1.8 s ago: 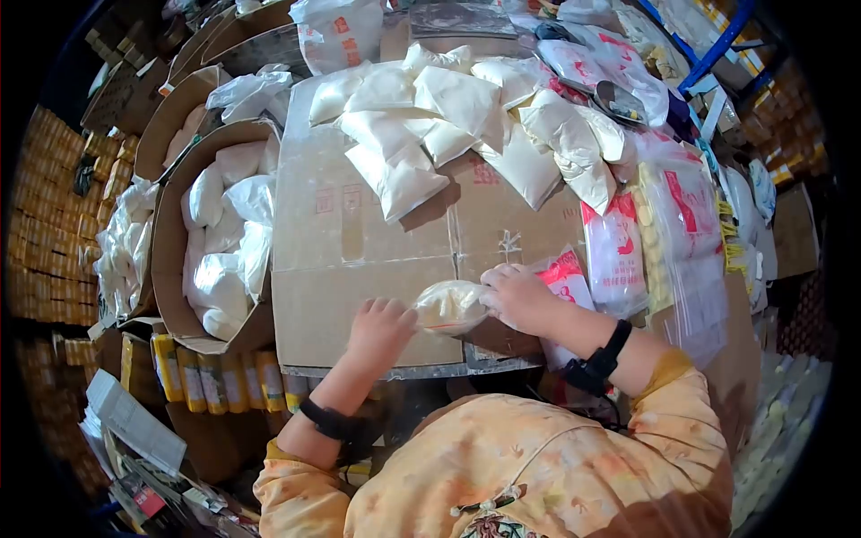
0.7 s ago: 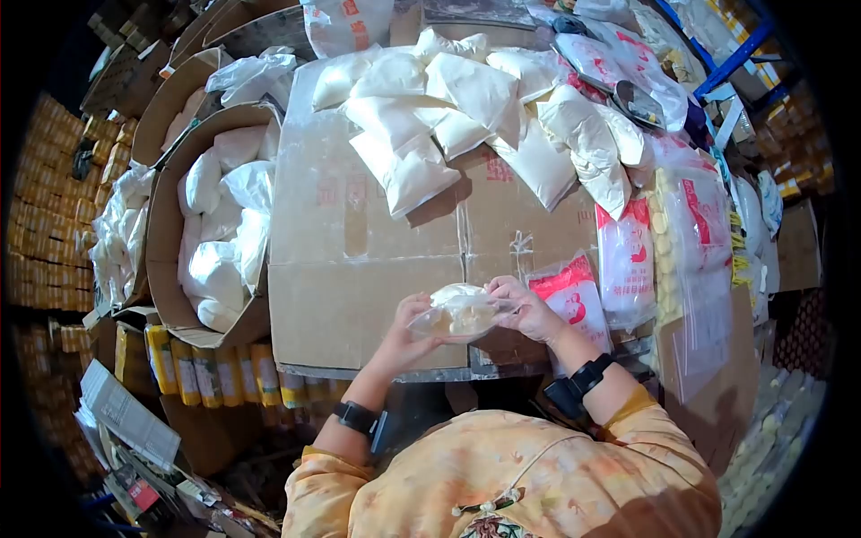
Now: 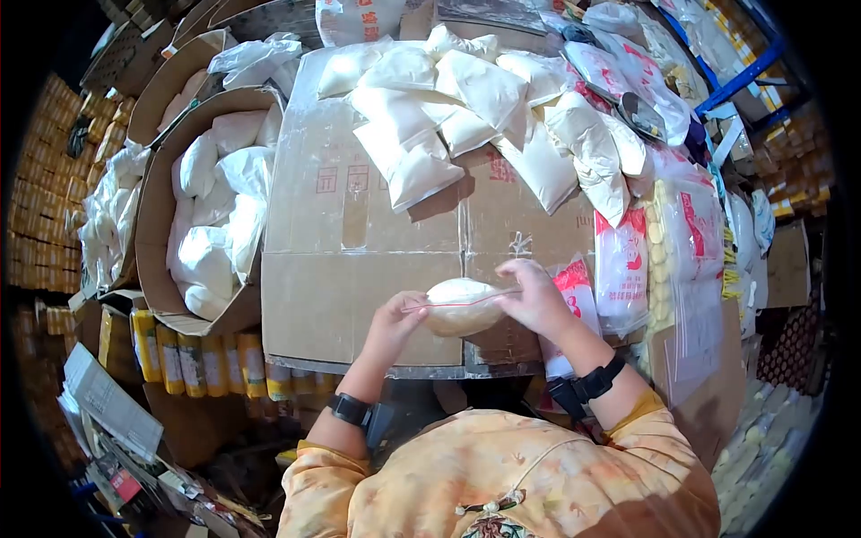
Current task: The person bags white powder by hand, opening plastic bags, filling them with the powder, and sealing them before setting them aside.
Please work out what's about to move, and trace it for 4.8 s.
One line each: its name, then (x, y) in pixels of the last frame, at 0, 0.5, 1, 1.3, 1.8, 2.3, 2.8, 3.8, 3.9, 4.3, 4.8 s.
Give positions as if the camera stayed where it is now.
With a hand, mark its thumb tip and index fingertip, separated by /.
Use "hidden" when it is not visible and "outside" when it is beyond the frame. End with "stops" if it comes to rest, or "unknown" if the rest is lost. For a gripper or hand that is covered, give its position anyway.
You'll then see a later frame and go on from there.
zip bag filled with white powder: (461, 307) (438, 319) (428, 314) (433, 315) (428, 312) (431, 308) (431, 308) (454, 309) (449, 307) (447, 309) (436, 309)
right hand: (497, 299)/(500, 273) (426, 309)/(430, 303) (422, 310)/(426, 305) (428, 309)/(429, 303) (429, 313)/(430, 310) (429, 315)/(429, 310) (430, 314)/(432, 310) (466, 318)/(467, 302) (462, 314)/(466, 306) (462, 305)/(467, 303) (443, 306)/(448, 303)

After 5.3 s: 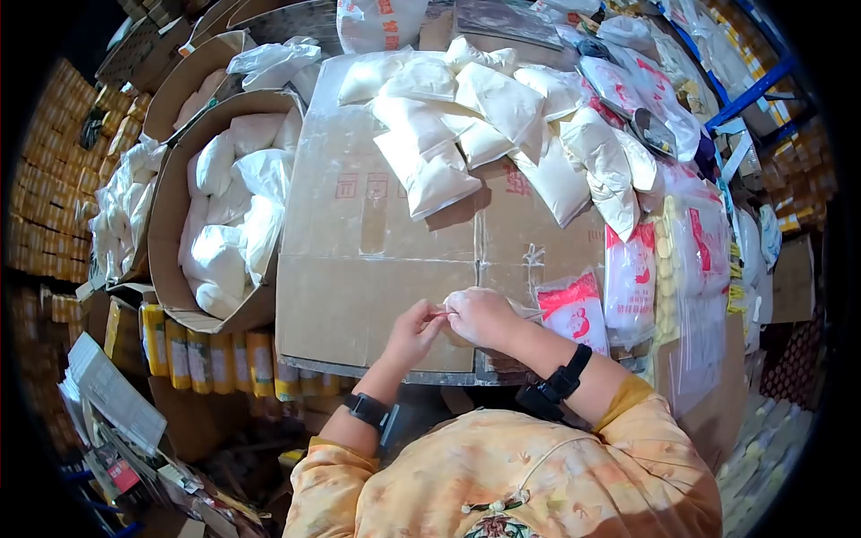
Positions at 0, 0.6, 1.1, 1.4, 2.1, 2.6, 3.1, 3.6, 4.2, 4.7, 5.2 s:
zip bag filled with white powder: (457, 317) (489, 315) (483, 309) (498, 313) (508, 315) (488, 314) (491, 313) (499, 314) (495, 312) (488, 312) (488, 312)
left hand: (444, 318)/(441, 318) (442, 317)/(441, 317) (474, 317)/(471, 316) (470, 315)/(467, 314) (502, 313)/(499, 310) (479, 306)/(476, 309) (483, 307)/(481, 310) (497, 323)/(489, 313) (485, 316)/(481, 316) (479, 316)/(472, 316) (478, 321)/(474, 319)
right hand: (451, 316)/(454, 312) (536, 311)/(537, 307) (495, 312)/(493, 312) (547, 304)/(546, 305) (533, 307)/(533, 304) (516, 298)/(514, 297) (524, 287)/(526, 280) (510, 331)/(508, 338) (489, 322)/(484, 329) (489, 320)/(483, 321) (478, 323)/(476, 324)

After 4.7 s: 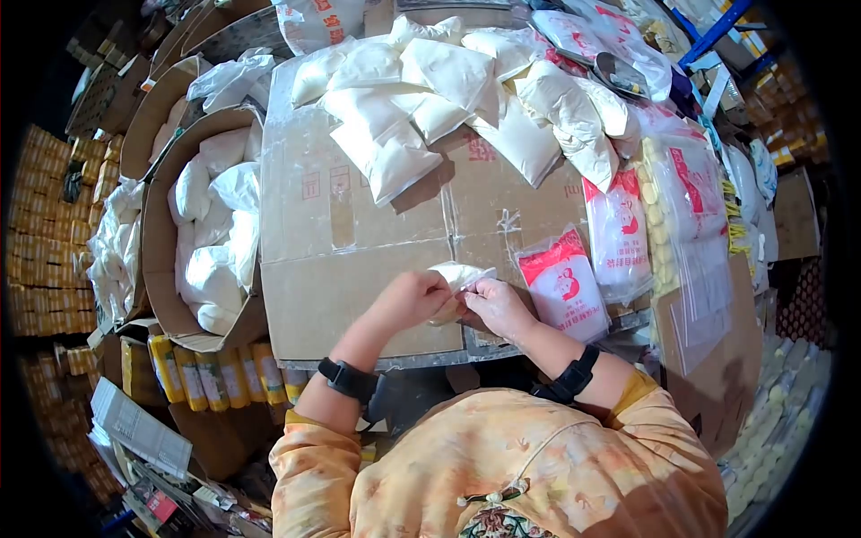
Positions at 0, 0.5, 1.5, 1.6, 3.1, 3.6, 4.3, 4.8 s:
left hand: (446, 294)/(441, 295) (446, 299)/(443, 298) (454, 294)/(445, 292) (455, 293)/(444, 293) (450, 293)/(446, 289) (463, 297)/(451, 295) stops

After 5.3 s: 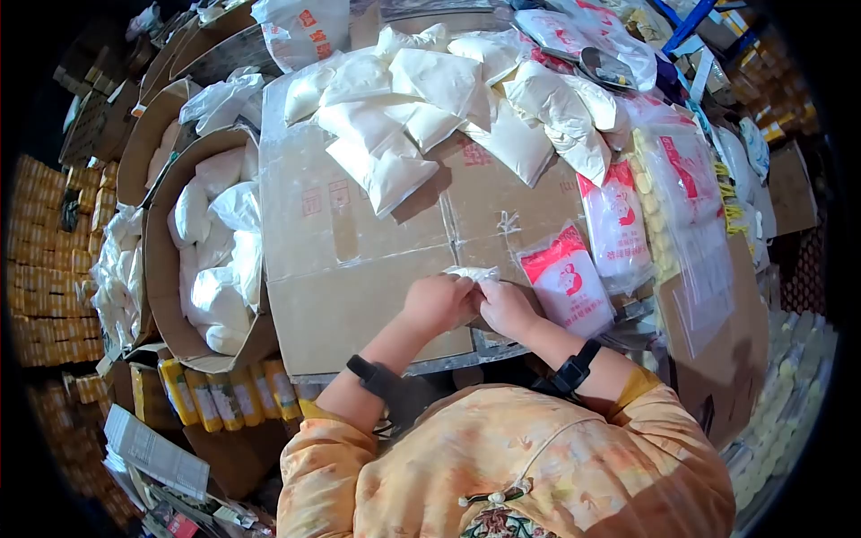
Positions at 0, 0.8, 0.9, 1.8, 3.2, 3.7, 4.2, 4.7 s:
zip bag filled with white powder: (471, 281) (470, 295) (473, 293) (467, 296) (441, 309) (444, 305) (448, 303) (465, 308)
left hand: (471, 299)/(466, 293) (453, 281)/(451, 279) (461, 283)/(458, 278) (449, 330)/(460, 293) (428, 320)/(423, 317) (441, 319)/(438, 314) stops
right hand: (480, 295)/(478, 292) (490, 312)/(491, 324) (493, 310)/(495, 319) (503, 287)/(492, 266) (457, 309)/(459, 307) (453, 313)/(454, 306) (461, 308)/(457, 305) (511, 295)/(510, 290)

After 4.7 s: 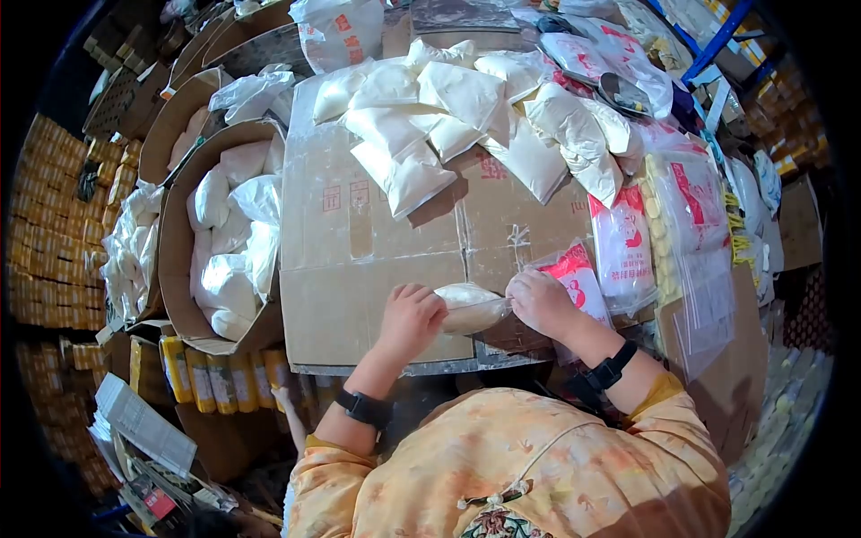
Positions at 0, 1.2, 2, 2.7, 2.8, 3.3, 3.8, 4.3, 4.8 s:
zip bag filled with white powder: (470, 308) (461, 307) (447, 300) (471, 307) (472, 307) (469, 308) (460, 309) (458, 310) (402, 302)
left hand: (442, 313)/(438, 311) (396, 320)/(394, 321) (438, 322)/(437, 321) (421, 326)/(423, 324) (419, 326)/(422, 325) (413, 331)/(408, 331) (395, 337)/(397, 327) (454, 325)/(453, 301) (381, 311)/(365, 287)
right hand: (514, 300)/(514, 295) (519, 299)/(519, 294) (457, 320)/(453, 311) (521, 309)/(518, 305) (524, 308)/(523, 306) (528, 308)/(528, 306) (536, 306)/(531, 290) (476, 325)/(465, 287) (434, 290)/(432, 278)

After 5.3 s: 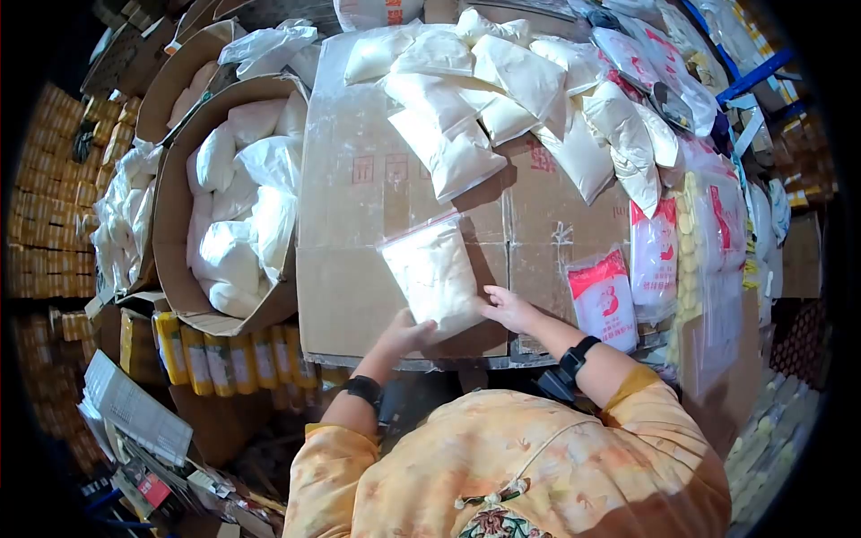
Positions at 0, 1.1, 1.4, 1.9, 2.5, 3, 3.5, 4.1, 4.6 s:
zip bag filled with white powder: (433, 276) (343, 210) stops
empty clear zip bag: hidden hidden (720, 332) (737, 330) (652, 285) (629, 320) (631, 315) (607, 320) (546, 270)
left hand: (433, 322)/(431, 316) (343, 276)/(331, 260) (366, 292)/(357, 279) (553, 294)/(551, 278) (637, 302)/(634, 304) (631, 315)/(627, 313) (633, 317)/(633, 319) (600, 328)/(595, 336) (537, 311)/(528, 323)
right hand: (479, 307)/(484, 288) (582, 306)/(578, 299) (719, 323)/(719, 322) (744, 316)/(741, 317) (671, 330)/(685, 314) (649, 326)/(637, 312) (647, 337)/(634, 305) (606, 342)/(597, 342) (542, 304)/(544, 305)

